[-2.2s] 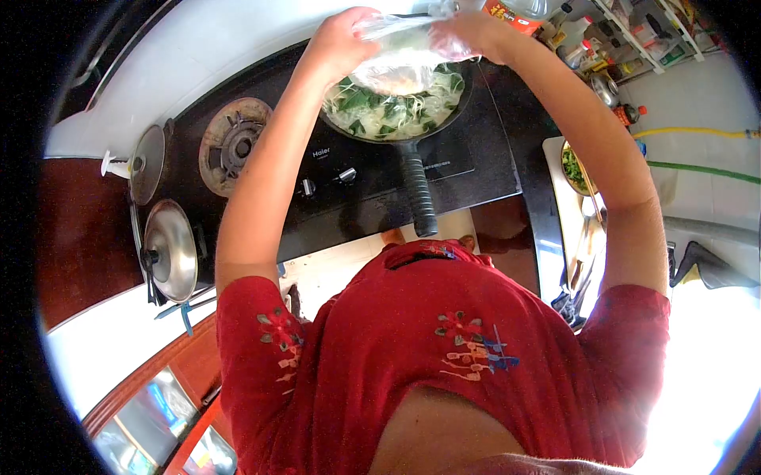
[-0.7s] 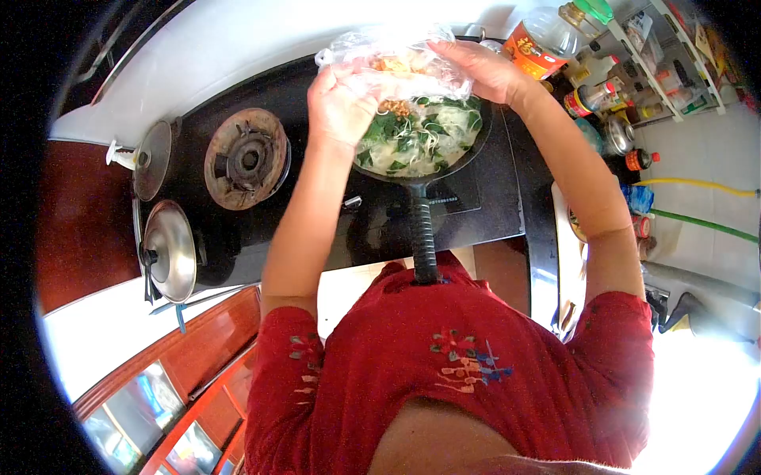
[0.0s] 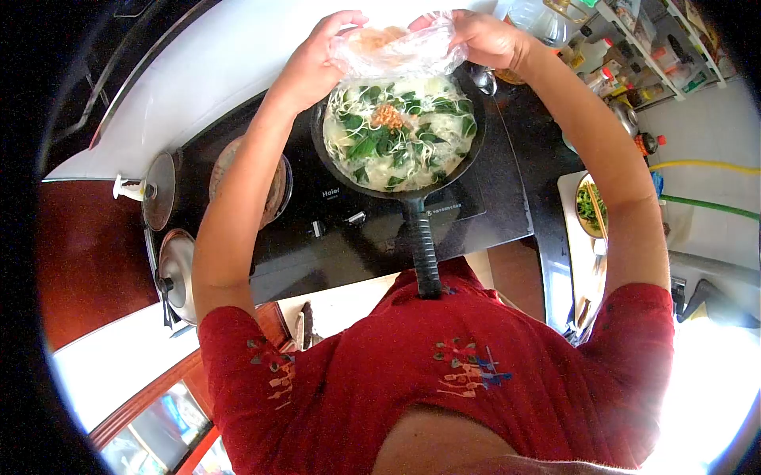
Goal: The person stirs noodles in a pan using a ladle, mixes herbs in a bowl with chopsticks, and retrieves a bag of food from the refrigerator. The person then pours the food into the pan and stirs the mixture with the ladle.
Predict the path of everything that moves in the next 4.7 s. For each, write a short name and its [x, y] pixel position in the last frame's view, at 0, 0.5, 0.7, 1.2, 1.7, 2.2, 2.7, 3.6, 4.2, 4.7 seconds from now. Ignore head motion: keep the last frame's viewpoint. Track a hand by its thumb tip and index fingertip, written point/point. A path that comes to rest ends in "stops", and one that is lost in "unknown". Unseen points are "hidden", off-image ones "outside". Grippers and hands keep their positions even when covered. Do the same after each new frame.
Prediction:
clear plastic food bag: [395, 49] [403, 37] [407, 40] [401, 73] [409, 79] [386, 65] [403, 67] [422, 78] [421, 74] [414, 63]
small orange food bits: [380, 40] [398, 41] [400, 42] [409, 80] [409, 85] [383, 67] [390, 98] [392, 116] [379, 120] [379, 120]
left hand: [357, 60]/[367, 21] [365, 79]/[366, 40] [373, 81]/[371, 49] [347, 69]/[366, 62] [365, 72]/[392, 82] [327, 48]/[353, 39] [387, 65]/[399, 74] [381, 121]/[387, 114] [366, 106]/[366, 105] [377, 51]/[377, 66]
right hand: [441, 43]/[409, 31] [439, 29]/[403, 13] [432, 19]/[401, 13] [432, 53]/[414, 62] [438, 40]/[412, 52] [438, 40]/[416, 49] [448, 46]/[435, 47] [468, 52]/[457, 47] [481, 58]/[463, 47] [465, 62]/[468, 45]

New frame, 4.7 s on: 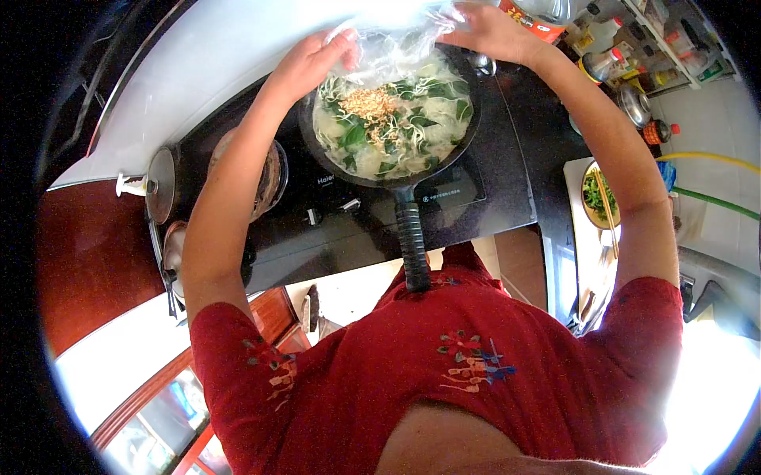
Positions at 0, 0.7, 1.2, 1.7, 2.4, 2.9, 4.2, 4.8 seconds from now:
clear plastic food bag: [392, 45] [387, 39] [378, 43] [383, 58] [408, 170] [481, 273] [557, 357] [444, 373]
left hand: [349, 36]/[355, 51] [303, 10]/[320, 37] [332, 53]/[320, 47] [323, 41]/[330, 62] [339, 198]/[360, 153] [446, 290]/[475, 265] [546, 367]/[554, 350] [440, 377]/[444, 370]
right hand: [449, 40]/[454, 22] [463, 1]/[450, 7] [440, 33]/[434, 21] [438, 8]/[433, 18] [498, 132]/[451, 90] [465, 309]/[489, 266] [562, 359]/[562, 354] [453, 392]/[445, 379]

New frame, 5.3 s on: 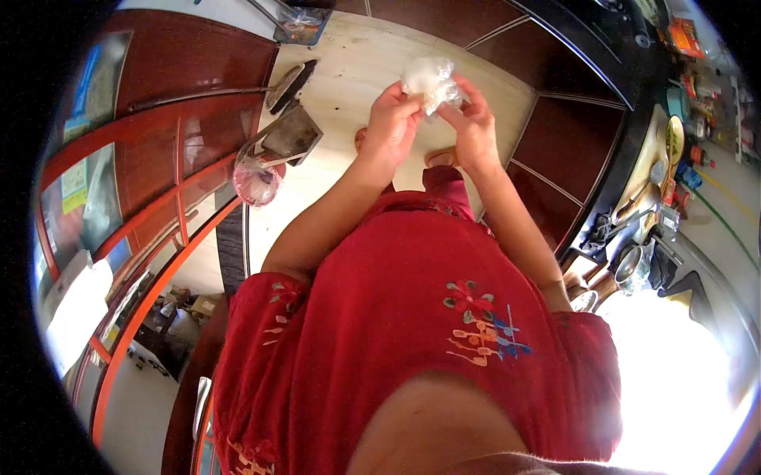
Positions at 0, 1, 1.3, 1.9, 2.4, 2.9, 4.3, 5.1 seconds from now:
clear plastic food bag: [429, 82] [264, 213] [235, 214] hidden hidden hidden hidden hidden
long-handled metal ladle: [639, 212] [639, 212] [639, 212] [639, 212] [639, 212] [639, 212] [639, 212] [668, 37]
left hand: [422, 95]/[426, 81] [273, 222]/[266, 218] [233, 218]/[236, 218] [254, 226]/[259, 231] [296, 172]/[299, 172] [425, 115]/[422, 113] [557, 74]/[549, 75] [609, 14]/[607, 24]
right hand: [440, 107]/[454, 82] [369, 239]/[370, 231] [366, 254]/[366, 252] [314, 254]/[313, 249] [412, 220]/[414, 211] [525, 210]/[516, 206] [617, 230]/[617, 237] [698, 89]/[702, 89]

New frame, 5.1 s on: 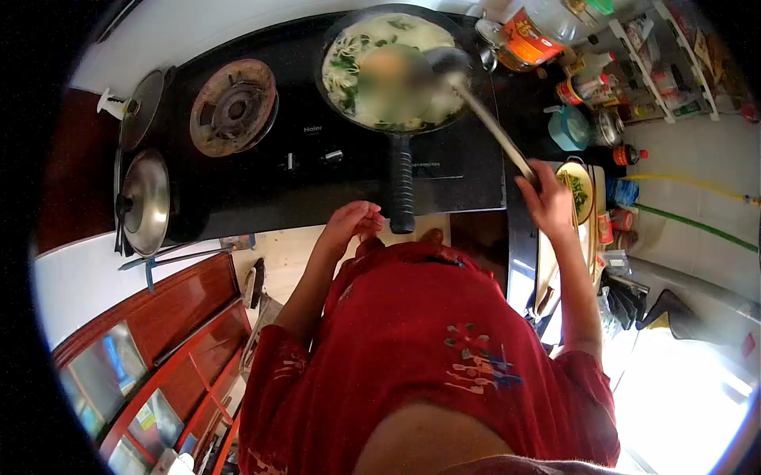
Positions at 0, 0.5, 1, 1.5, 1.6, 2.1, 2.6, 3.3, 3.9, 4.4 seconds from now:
long-handled metal ladle: [476, 107] [438, 59] [468, 47] [468, 98] [468, 84] [478, 48] [466, 105] [469, 36] [457, 101] [457, 45]
left hand: [366, 203]/[376, 209] [364, 203]/[375, 207] [407, 199]/[389, 179] [409, 197]/[396, 180] [408, 196]/[395, 180] [408, 197]/[404, 183] [407, 197]/[405, 184] [406, 197]/[402, 183] [419, 204]/[401, 189] [417, 204]/[400, 189]
right hand: [522, 180]/[532, 167] [460, 67]/[457, 51] [521, 74]/[524, 70] [509, 105]/[502, 117] [511, 97]/[502, 106] [502, 70]/[498, 59] [509, 108]/[513, 124] [511, 63]/[509, 47] [497, 106]/[485, 110] [508, 75]/[503, 62]

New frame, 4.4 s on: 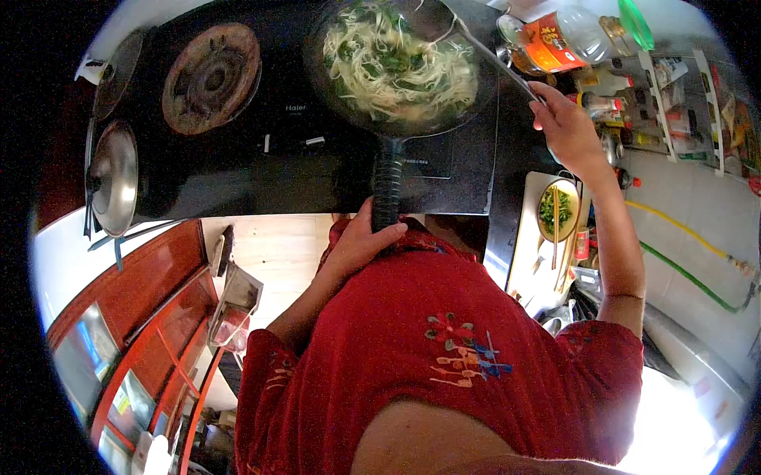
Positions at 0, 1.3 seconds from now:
long-handled metal ladle: [478, 45] [479, 61]
right hand: [535, 103]/[532, 84] [527, 123]/[527, 105]

